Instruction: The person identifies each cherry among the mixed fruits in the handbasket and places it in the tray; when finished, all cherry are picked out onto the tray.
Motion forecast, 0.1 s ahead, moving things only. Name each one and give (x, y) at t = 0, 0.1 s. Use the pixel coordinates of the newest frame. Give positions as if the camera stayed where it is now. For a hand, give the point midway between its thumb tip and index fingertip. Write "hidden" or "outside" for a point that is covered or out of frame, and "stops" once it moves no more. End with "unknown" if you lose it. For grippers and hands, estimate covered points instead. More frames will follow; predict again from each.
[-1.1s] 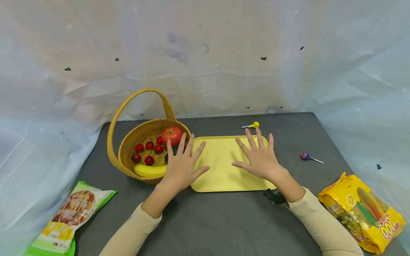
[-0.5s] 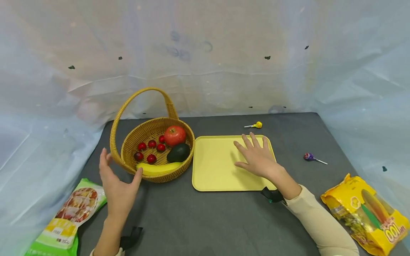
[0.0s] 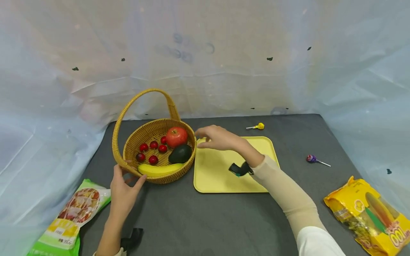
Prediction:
right hand: (192, 142) (173, 141)

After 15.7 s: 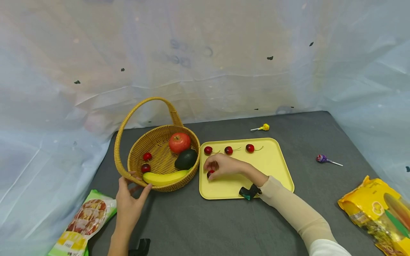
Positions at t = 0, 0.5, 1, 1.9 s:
right hand: (205, 177) (207, 178) (207, 176) (132, 164)

